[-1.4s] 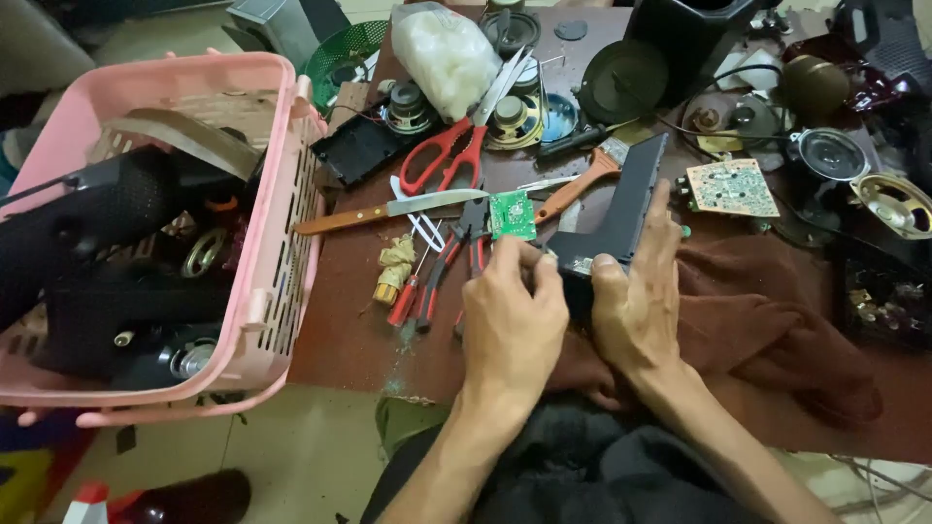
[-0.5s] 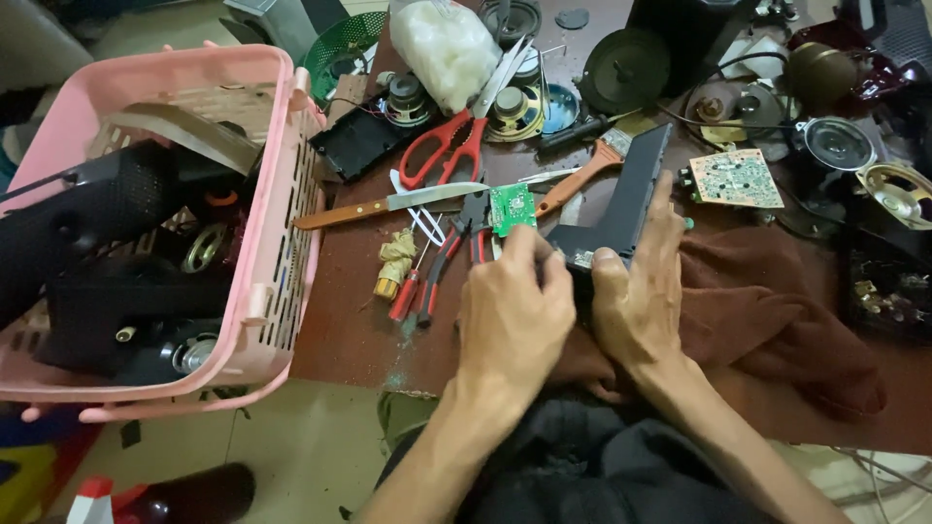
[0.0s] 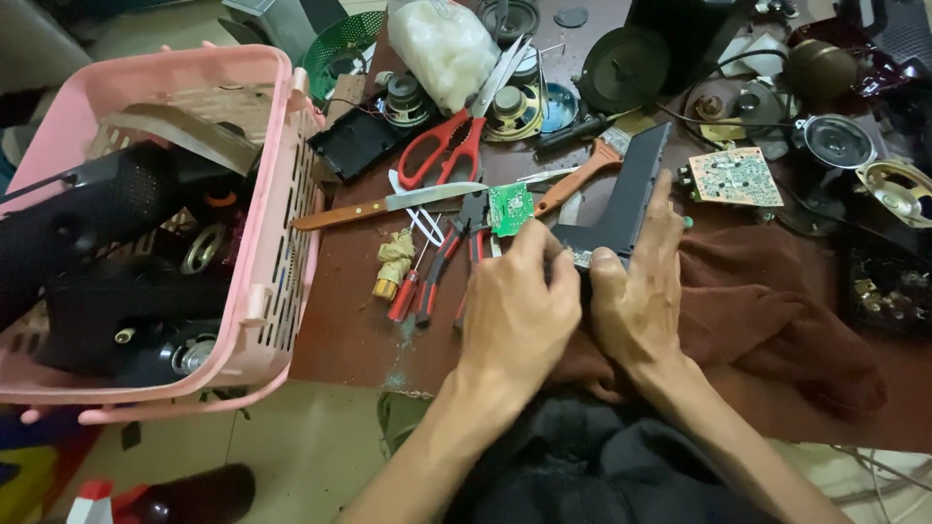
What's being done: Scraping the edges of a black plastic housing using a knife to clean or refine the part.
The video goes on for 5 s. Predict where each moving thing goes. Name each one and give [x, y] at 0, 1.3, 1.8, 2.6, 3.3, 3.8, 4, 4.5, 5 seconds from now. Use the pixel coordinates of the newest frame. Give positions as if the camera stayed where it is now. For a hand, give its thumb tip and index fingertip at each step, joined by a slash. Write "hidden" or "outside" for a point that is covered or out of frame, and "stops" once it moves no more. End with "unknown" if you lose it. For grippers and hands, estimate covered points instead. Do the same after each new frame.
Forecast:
left hand: [569, 264]/[563, 267] [566, 267]/[560, 272] [565, 271]/[560, 272] [565, 270]/[560, 272] [574, 276]/[569, 279] [569, 280]/[569, 283] [550, 272]/[558, 247] [515, 268]/[561, 243] [537, 275]/[558, 250]
right hand: [599, 253]/[666, 168] [596, 258]/[663, 174] [599, 254]/[665, 170] [597, 252]/[663, 167] [591, 257]/[589, 238] [594, 261]/[596, 248] [614, 250]/[622, 235] [592, 260]/[606, 250] [601, 256]/[606, 240]

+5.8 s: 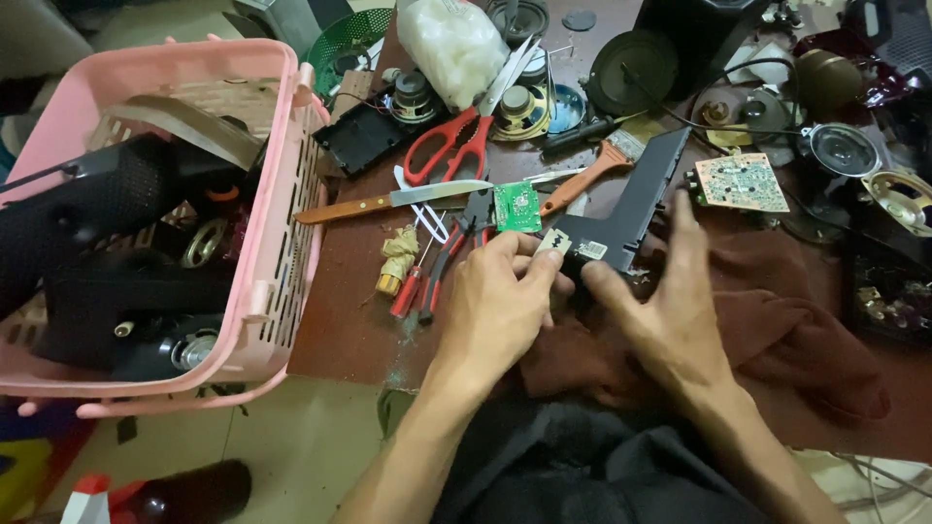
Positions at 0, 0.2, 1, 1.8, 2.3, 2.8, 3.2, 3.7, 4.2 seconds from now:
left hand: [547, 254]/[551, 266] [543, 259]/[547, 275] [556, 263]/[559, 285] [556, 261]/[551, 270] [555, 257]/[552, 267] [547, 251]/[542, 263] [558, 262]/[559, 282] [559, 261]/[556, 270] [570, 270]/[568, 282]
right hand: [592, 275]/[682, 197] [585, 294]/[665, 185] [586, 284]/[680, 204] [578, 280]/[678, 205] [573, 278]/[678, 207] [581, 280]/[678, 206] stops

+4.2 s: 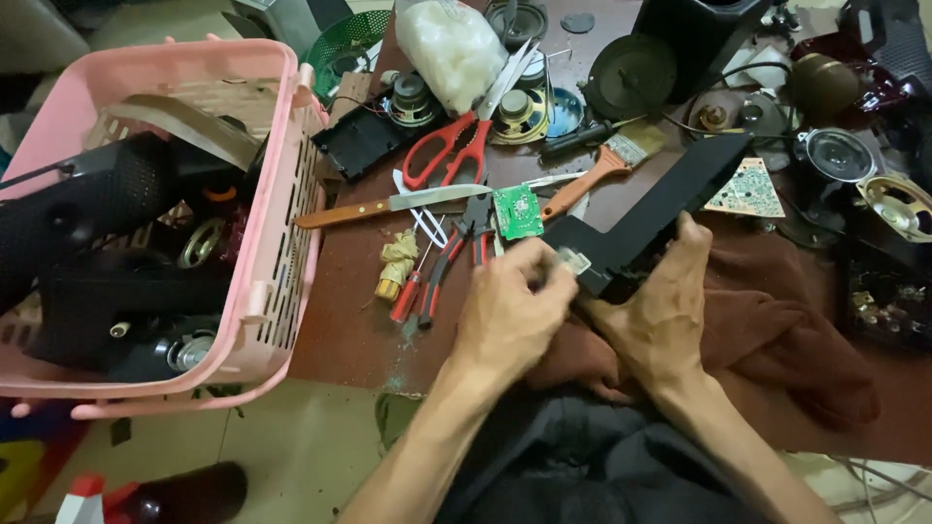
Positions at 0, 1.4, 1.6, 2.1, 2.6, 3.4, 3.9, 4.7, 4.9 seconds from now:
black L-shaped plastic housing: [638, 230] [639, 229] [636, 228] [691, 167] [681, 182] [638, 209] [640, 213] stops
razor blade: [562, 259] [562, 249] [562, 249] [535, 246] [537, 244] [563, 234] [565, 236] [567, 228] [566, 225]
left hand: [565, 272]/[563, 284] [567, 264]/[568, 276] [568, 258]/[567, 266] [535, 255]/[544, 266] [536, 253]/[548, 262] [563, 242]/[561, 255] [573, 236]/[562, 252] [576, 231]/[558, 245] [571, 229]/[552, 244]
right hand: [577, 279]/[676, 210] [578, 270]/[684, 207] [576, 282]/[680, 205] [584, 238]/[578, 197] [583, 268]/[576, 244] [594, 275]/[674, 179] [588, 273]/[672, 187] stops

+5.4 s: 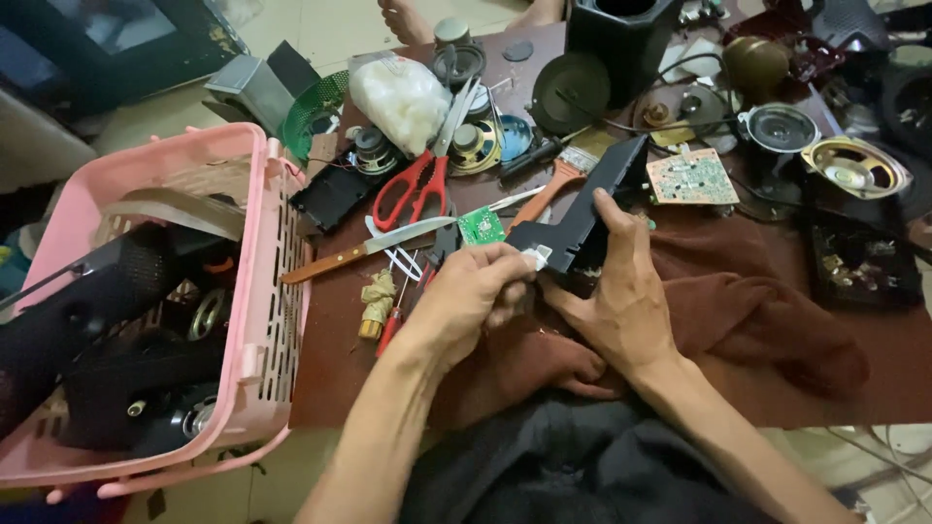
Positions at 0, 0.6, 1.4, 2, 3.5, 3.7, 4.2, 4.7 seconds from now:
razor blade: [532, 259] [519, 252] [561, 271] [515, 244] [505, 254] [502, 251] [510, 260] [501, 256]
left hand: [528, 261]/[527, 277] [520, 254]/[516, 276] [556, 276]/[565, 282] [517, 252]/[521, 258] [503, 259]/[505, 267] [505, 258]/[504, 264] [513, 266]/[514, 272] [502, 265]/[503, 272]
right hand: [549, 282]/[603, 192] [548, 284]/[606, 194] [574, 265]/[570, 276] [536, 277]/[620, 183] [538, 283]/[592, 192] stops

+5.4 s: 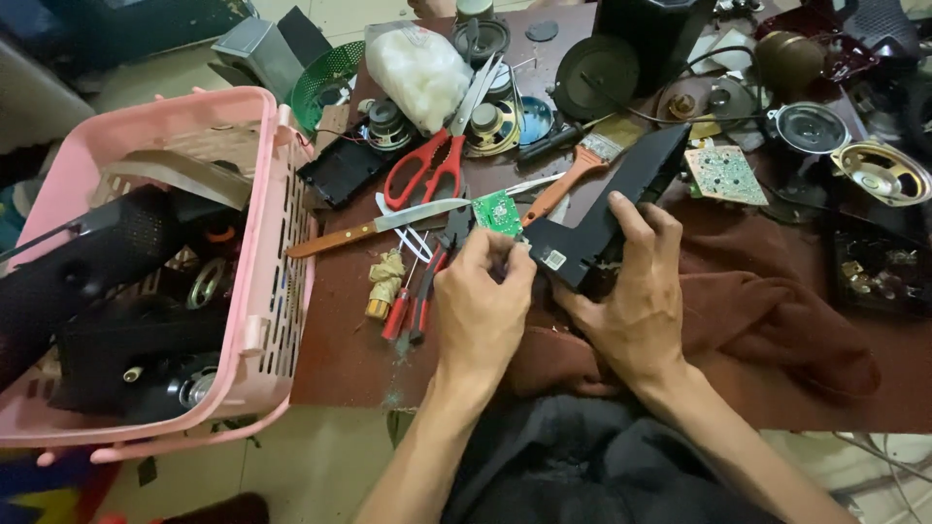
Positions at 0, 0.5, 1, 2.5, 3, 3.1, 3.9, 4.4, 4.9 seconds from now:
black L-shaped plastic housing: [599, 220] [596, 220] [596, 220] [620, 222] [616, 222] [625, 219] [626, 218] [630, 214] [609, 216]
razor blade: [518, 243] [528, 244] [531, 251] [518, 286] [513, 298] [509, 299] [528, 290] stops
thin metal tweezers: [532, 183] [532, 183] [532, 183] [532, 183] [532, 183] [532, 183] [532, 183] [538, 135] [498, 228]
left hand: [518, 255]/[518, 263] [529, 251]/[529, 255] [536, 261]/[536, 263] [523, 289]/[521, 281] [516, 306]/[506, 301] [511, 305]/[499, 304] [503, 205]/[503, 200] [521, 153]/[513, 155] [531, 244]/[526, 241]
right hand: [556, 280]/[615, 190] [554, 281]/[613, 192] [553, 280]/[615, 189] [570, 263]/[655, 190] [568, 261]/[651, 191] [571, 258]/[661, 188] [568, 262]/[658, 190] [567, 263]/[655, 188] [563, 271]/[636, 192]

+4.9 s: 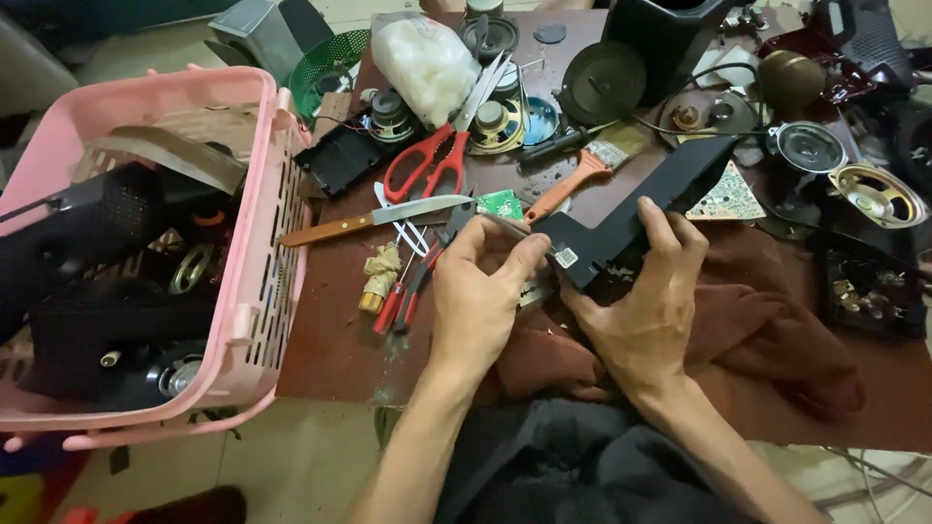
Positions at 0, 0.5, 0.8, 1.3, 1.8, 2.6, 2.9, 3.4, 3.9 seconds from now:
thin metal tweezers: [507, 229] [508, 264] [507, 261] [501, 259] [507, 255] [513, 251] [503, 244] [513, 249] [479, 251]
left hand: [540, 247]/[534, 243] [544, 263]/[535, 259] [540, 259]/[532, 260] [534, 261]/[523, 261] [540, 258]/[526, 261] [545, 256]/[529, 254] [541, 255]/[528, 254] [547, 257]/[531, 253] [509, 255]/[494, 264]

